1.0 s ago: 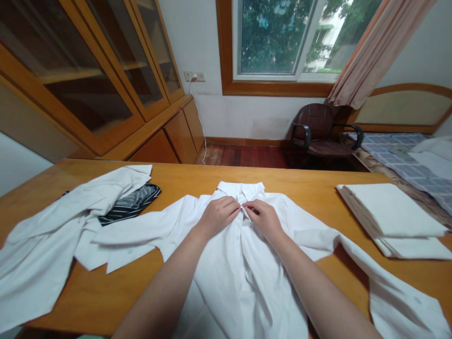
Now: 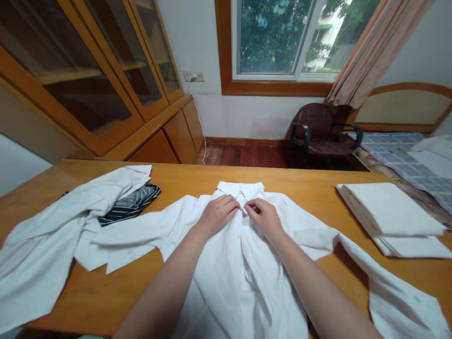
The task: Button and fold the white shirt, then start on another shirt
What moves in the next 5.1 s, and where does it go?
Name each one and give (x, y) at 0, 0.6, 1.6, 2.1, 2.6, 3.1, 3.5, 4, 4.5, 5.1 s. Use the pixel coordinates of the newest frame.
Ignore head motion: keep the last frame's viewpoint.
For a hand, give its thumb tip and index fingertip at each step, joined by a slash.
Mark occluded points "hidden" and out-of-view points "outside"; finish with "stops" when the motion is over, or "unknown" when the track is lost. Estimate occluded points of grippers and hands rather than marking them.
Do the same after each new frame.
left hand: (236, 209)/(238, 209) (232, 208)/(239, 206) (235, 208)/(240, 209) (236, 209)/(239, 210) (234, 209)/(240, 209) (231, 209)/(235, 213) (230, 209)/(236, 212) (231, 209)/(236, 211) (229, 205)/(234, 207) (228, 199)/(232, 200)
right hand: (247, 208)/(245, 209) (245, 209)/(243, 211) (245, 208)/(243, 211) (245, 209)/(243, 212) (244, 209)/(243, 212) (242, 212)/(243, 213) (244, 211)/(243, 212) (246, 210)/(244, 211) (247, 204)/(245, 206) (242, 224)/(246, 223)

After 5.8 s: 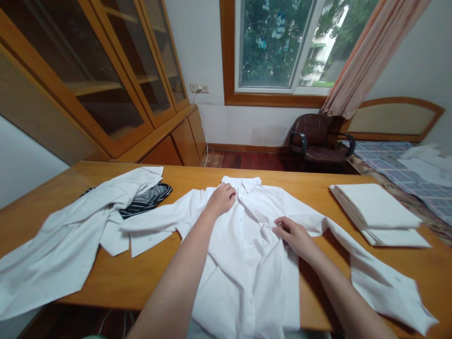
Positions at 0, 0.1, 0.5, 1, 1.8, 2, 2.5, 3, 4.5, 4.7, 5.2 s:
left hand: (232, 196)/(236, 197) (232, 196)/(236, 197) (232, 194)/(235, 195) (228, 189)/(230, 190) (237, 217)/(241, 216) stops
right hand: (275, 229)/(275, 227) (274, 228)/(276, 227) (256, 208)/(261, 213) (253, 196)/(255, 207) (253, 201)/(261, 209) (252, 201)/(261, 209) (249, 203)/(258, 213) (246, 215)/(246, 214) stops

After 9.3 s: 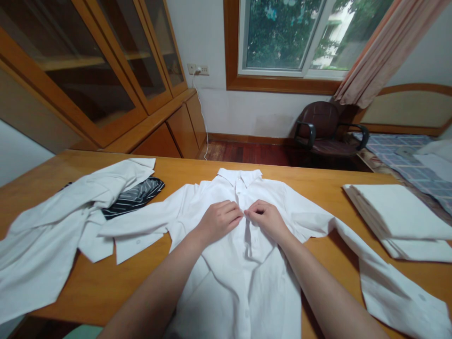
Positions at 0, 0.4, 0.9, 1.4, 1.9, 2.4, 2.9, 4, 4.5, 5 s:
right hand: (246, 211)/(250, 220) (246, 212)/(250, 220) (246, 211)/(248, 219) (248, 209)/(250, 220) (248, 209)/(249, 219) (248, 210)/(247, 218) (247, 210)/(247, 218) (246, 215)/(245, 218) (245, 214)/(243, 214) (245, 214)/(241, 214)

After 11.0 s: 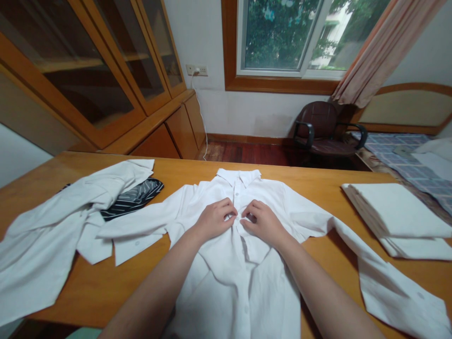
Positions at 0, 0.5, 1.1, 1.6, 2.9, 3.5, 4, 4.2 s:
white button-up shirt: (241, 246) (241, 246) (241, 246) (241, 246) (241, 245) (241, 242) (240, 230) (239, 226)
left hand: (231, 216)/(236, 217) (231, 211)/(234, 212) (232, 211)/(238, 208) (231, 209)/(239, 201) (233, 210)/(236, 198) (233, 206)/(235, 192) (232, 198)/(234, 185) (233, 193)/(234, 182)
right hand: (244, 221)/(243, 219) (242, 222)/(236, 219) (240, 225)/(238, 222) (240, 225)/(235, 222) (245, 213)/(242, 207) (250, 207)/(248, 195) (247, 197)/(246, 186) (247, 193)/(246, 183)

